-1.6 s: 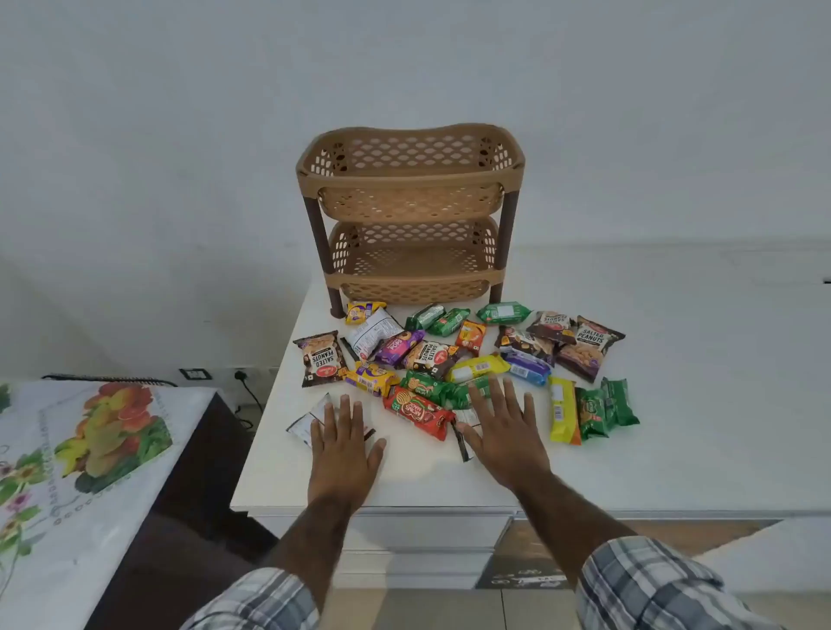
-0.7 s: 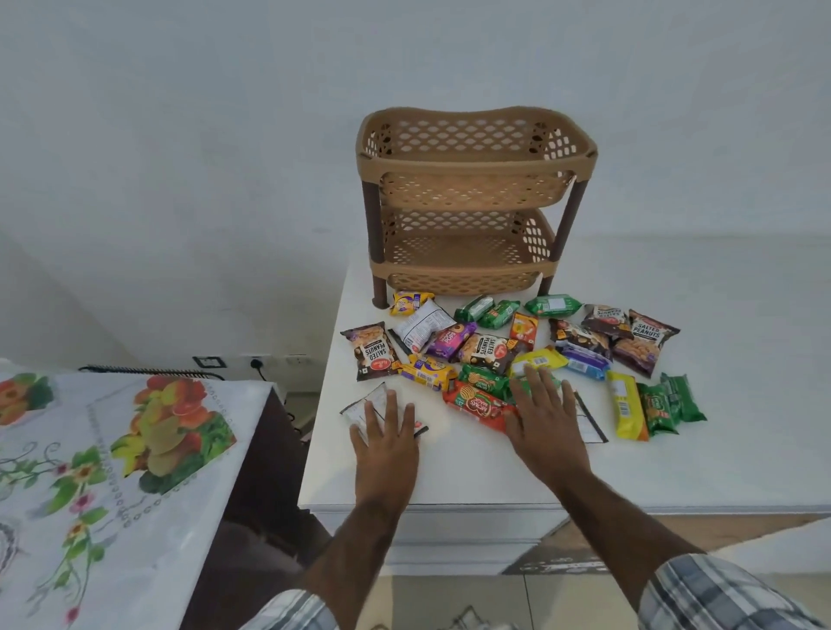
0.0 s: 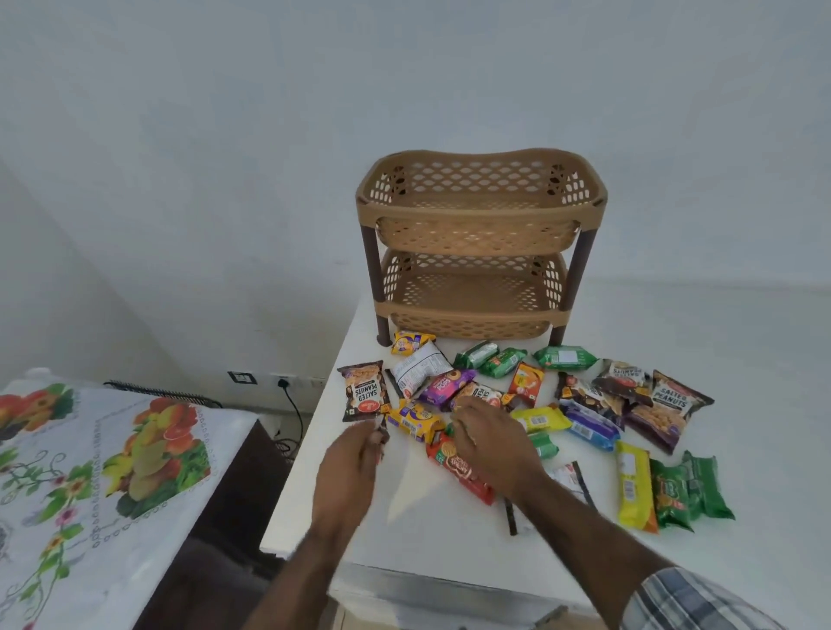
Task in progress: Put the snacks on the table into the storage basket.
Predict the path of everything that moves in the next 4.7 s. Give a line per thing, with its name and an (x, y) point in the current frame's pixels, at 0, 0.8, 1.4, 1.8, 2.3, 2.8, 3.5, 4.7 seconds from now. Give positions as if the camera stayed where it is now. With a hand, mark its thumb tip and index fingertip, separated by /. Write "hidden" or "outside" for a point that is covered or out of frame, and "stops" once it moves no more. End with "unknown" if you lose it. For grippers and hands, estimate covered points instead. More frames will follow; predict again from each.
salted peanuts packet: (378, 434) (442, 302) (417, 296) stops
salted peanuts packet: (365, 390) (371, 386) (366, 391) (362, 388) (378, 310) (422, 159) (420, 208) (420, 208)
salted peanuts packet: (419, 369) (419, 369) (419, 369) (419, 369) (419, 369) (422, 367) (425, 371) (452, 292)
left hand: (373, 434)/(388, 432) (367, 364)/(357, 363) (363, 378)/(356, 371) (366, 374)/(366, 367) (371, 298)/(376, 294) (406, 361)/(394, 353) (396, 374)/(393, 379) (410, 345)/(410, 359)
right hand: (455, 419)/(452, 420) (445, 306)/(453, 307) (430, 296)/(428, 299) (417, 281)/(417, 280) (390, 306)/(398, 301) (436, 151)/(442, 143) (430, 173)/(421, 165) (461, 289)/(464, 293)

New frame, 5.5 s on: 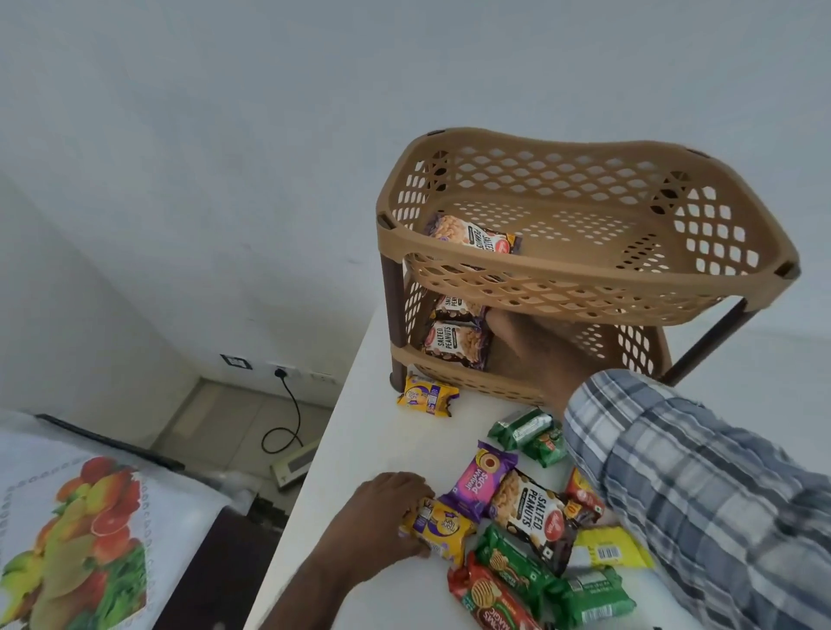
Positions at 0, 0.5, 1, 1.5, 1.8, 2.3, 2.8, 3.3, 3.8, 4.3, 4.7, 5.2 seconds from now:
salted peanuts packet: (477, 322) (463, 308) stops
yellow and purple biscuit pack: (439, 526) (444, 492) (516, 347) (509, 344) (506, 355) stops
yellow and purple biscuit pack: (428, 396) (428, 396) (428, 396) (428, 396) (428, 396) (434, 397) (470, 406) (559, 344) (541, 365) stops
purple and pink biscuit pack: (479, 479) (479, 479) (479, 479) (479, 479) (479, 479) (479, 479) (479, 479) (483, 464) (476, 464) (482, 457) (502, 441) (580, 208)
left hand: (433, 546)/(435, 485) (445, 534)/(438, 477) (428, 478)/(410, 430) (436, 451)/(407, 404) (446, 418)/(404, 384) (446, 415)/(405, 398) (478, 441)/(460, 401) (486, 467)/(471, 432) (474, 482)/(464, 446) (477, 475)/(473, 430) (502, 476)/(474, 395) (454, 490)/(438, 437)

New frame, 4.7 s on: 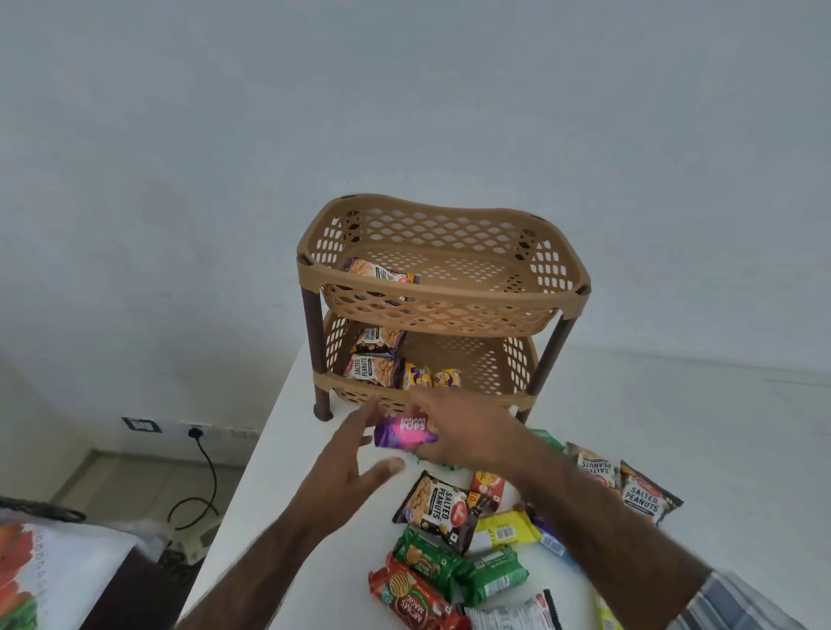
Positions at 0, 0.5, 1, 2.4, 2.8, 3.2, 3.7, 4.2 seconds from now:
purple and pink biscuit pack: (405, 431) (449, 249) (438, 312) stops
salted peanuts packet: (441, 509) (441, 509) (441, 509) (443, 421) (460, 405) (473, 392) (487, 380) (487, 380)
salted peanuts packet: (593, 466) (593, 466) (593, 466) (593, 466) (593, 466) (593, 466) (590, 468) (549, 418)
left hand: (404, 455)/(382, 398) (373, 497)/(359, 452) (372, 496)/(361, 458) (434, 407)/(433, 408) unknown
right hand: (417, 451)/(409, 417) (454, 267)/(452, 242) (433, 295)/(426, 288) (487, 446)/(482, 443) (542, 470)/(535, 467) (580, 478)/(571, 472) (595, 513)/(600, 482) (582, 442)/(574, 426)

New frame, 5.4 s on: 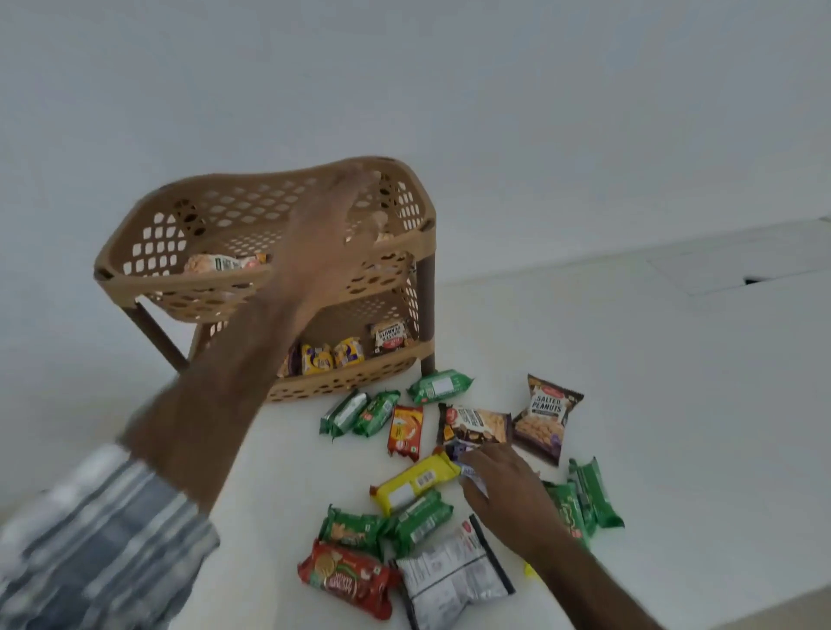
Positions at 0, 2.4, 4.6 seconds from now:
red biscuit pack: (347, 577) (312, 334) (324, 333)
left hand: (380, 216)/(377, 177) (296, 508)/(282, 470) (315, 487)/(300, 450)
right hand: (462, 477)/(458, 457) (315, 334)/(310, 321) (320, 307)/(322, 304)

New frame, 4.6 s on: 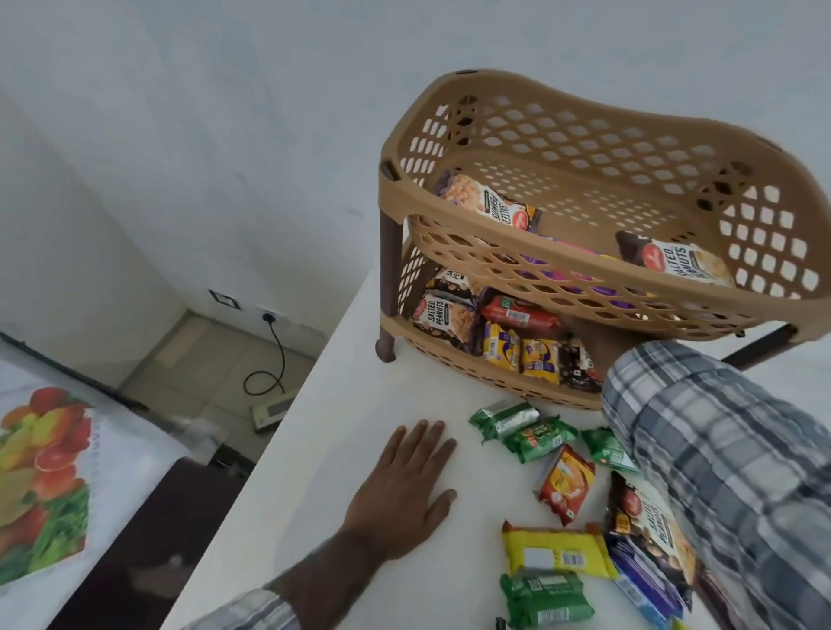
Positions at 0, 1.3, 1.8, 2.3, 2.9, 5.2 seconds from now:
green and white biscuit pack: (505, 417) (568, 384) hidden hidden (614, 327) (614, 327)
left hand: (452, 487)/(450, 434) (479, 449)/(470, 416) (466, 461)/(466, 430) (464, 461)/(465, 430) (479, 501)/(478, 446) (627, 366)/(612, 351)
right hand: (551, 298)/(552, 294) (561, 414)/(584, 391) (589, 301)/(582, 310) (589, 298)/(588, 303) (547, 512)/(581, 451) (616, 533)/(633, 501)

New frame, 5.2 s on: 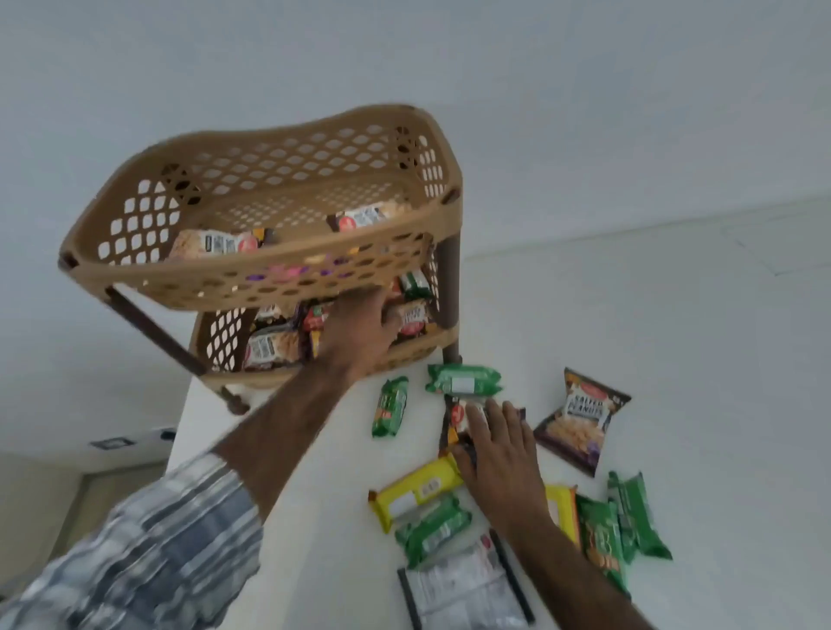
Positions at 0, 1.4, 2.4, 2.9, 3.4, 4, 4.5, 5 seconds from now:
long yellow biscuit pack: (417, 488) (340, 494) (327, 453) (221, 134) (214, 229) (192, 239) stops
salted peanuts packet: (464, 587) (464, 587) (464, 587) (464, 587) (464, 587) (464, 587) (374, 590) (336, 529)
left hand: (397, 310)/(388, 304) (329, 543)/(327, 486) (312, 489)/(275, 422) (311, 480)/(309, 470) (320, 494)/(309, 470) (314, 526)/(308, 483) outside/(344, 576) (320, 570)/(311, 553)
right hand: (459, 442)/(474, 409) (448, 514)/(475, 472) (347, 472)/(341, 438) (242, 166)/(245, 130) (237, 234)/(227, 225) (378, 536)/(374, 513) (400, 585)/(400, 580) (339, 560)/(337, 495)

